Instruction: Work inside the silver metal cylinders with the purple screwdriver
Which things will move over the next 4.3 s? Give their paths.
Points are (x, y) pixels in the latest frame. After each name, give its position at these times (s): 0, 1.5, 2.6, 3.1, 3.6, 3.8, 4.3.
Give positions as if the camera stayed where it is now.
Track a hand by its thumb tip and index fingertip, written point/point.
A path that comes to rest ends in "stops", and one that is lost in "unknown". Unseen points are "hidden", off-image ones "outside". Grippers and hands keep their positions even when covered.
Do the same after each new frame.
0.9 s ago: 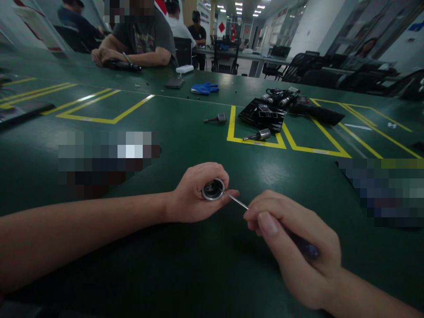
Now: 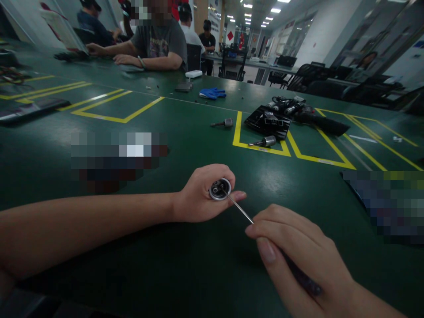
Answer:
purple-handled screwdriver: (276, 247) (273, 246) (277, 247) (280, 213) (292, 224) (284, 225) (288, 221)
right hand: (266, 243)/(247, 244) (266, 244)/(247, 249) (267, 240)/(247, 250) (276, 202)/(264, 217) (283, 215)/(271, 231) (274, 217)/(262, 231) (278, 211)/(264, 223)

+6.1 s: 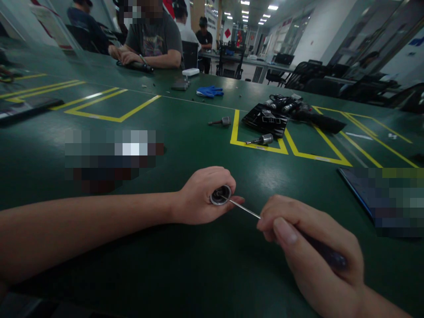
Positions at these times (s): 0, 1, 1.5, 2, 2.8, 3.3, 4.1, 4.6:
purple-handled screwdriver: (290, 232) (334, 228) hidden hidden (298, 225) (292, 229) (288, 199) (295, 244)
silver metal cylinder: (221, 194) (231, 206) (228, 214) (223, 211) (221, 209) stops
left hand: (241, 203)/(230, 200) (263, 222)/(244, 214) (259, 226)/(234, 224) (253, 223)/(240, 215) (249, 224)/(231, 218) (248, 217)/(234, 216) (248, 217)/(234, 211) (246, 216)/(234, 212)
right hand: (274, 224)/(261, 241) (281, 230)/(280, 227) unknown

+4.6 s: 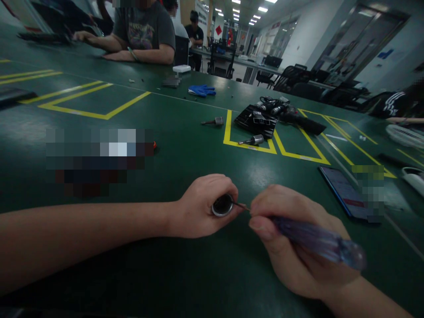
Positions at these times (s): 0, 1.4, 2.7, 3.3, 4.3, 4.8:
purple-handled screwdriver: (285, 227) (271, 223) (267, 219) (249, 165) (249, 214) (252, 219)
silver metal cylinder: (222, 204) (221, 204) (218, 200) (213, 201) (205, 212) (208, 211)
left hand: (243, 210)/(232, 208) (238, 207)/(231, 208) (237, 204)/(227, 203) (240, 210)/(229, 206) (226, 222)/(216, 217) (228, 219)/(219, 217)
right hand: (251, 222)/(249, 230) (245, 219)/(244, 229) (240, 222)/(238, 219) (196, 182)/(220, 199) (217, 213)/(208, 217) (223, 224)/(219, 226)

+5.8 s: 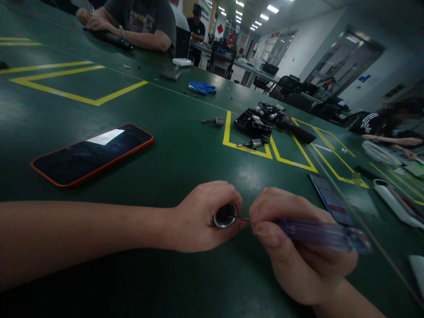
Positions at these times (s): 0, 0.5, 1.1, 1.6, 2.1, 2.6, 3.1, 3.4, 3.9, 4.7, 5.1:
purple-handled screwdriver: (289, 228) (288, 239) (286, 255) (283, 229) (286, 223) (289, 209) (285, 210) (301, 215) (294, 233) (296, 236) (292, 229)
silver metal cylinder: (225, 215) (221, 205) (216, 206) (220, 209) stops
left hand: (246, 224)/(235, 220) (242, 211)/(231, 212) (240, 215)/(228, 212) (242, 218)/(230, 213) (242, 215)/(230, 211) (241, 216)/(231, 211) (242, 215)/(231, 209) (240, 214)/(228, 207) (243, 214)/(232, 209) (244, 212)/(231, 206) (241, 214)/(230, 209)

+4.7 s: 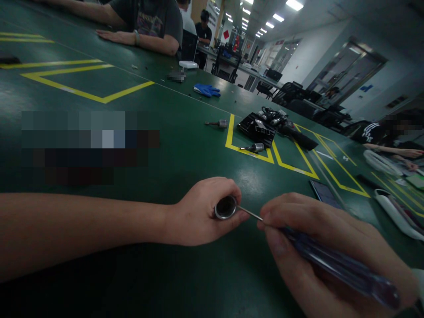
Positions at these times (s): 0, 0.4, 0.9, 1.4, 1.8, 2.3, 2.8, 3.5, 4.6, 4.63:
purple-handled screwdriver: (301, 242) (297, 236) (291, 222) (291, 234) (290, 234) (309, 229) (288, 222) (286, 207) (294, 217) (294, 219)
right hand: (270, 228)/(265, 236) (270, 229)/(269, 238) (264, 218)/(265, 230) (264, 229)/(265, 240) (264, 234)/(264, 242) (280, 222)/(283, 239) (261, 218)/(262, 230) (273, 204)/(269, 214) (274, 220)/(273, 230) (275, 221)/(273, 231)

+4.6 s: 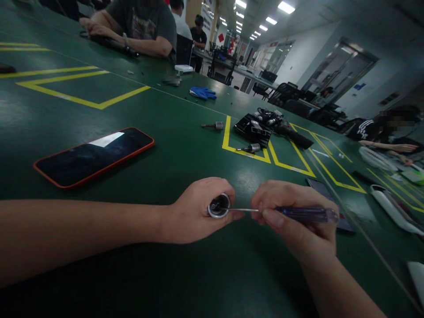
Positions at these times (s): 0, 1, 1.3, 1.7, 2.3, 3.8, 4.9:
purple-handled screwdriver: (282, 211) (296, 219) (283, 199) (285, 195) (283, 199) (302, 215) (286, 219)
right hand: (265, 215)/(262, 224) (272, 222)/(271, 233) (267, 201)/(268, 208) (272, 194)/(271, 202) (267, 198)/(269, 207) (283, 223)/(284, 228) (267, 225)/(267, 232)

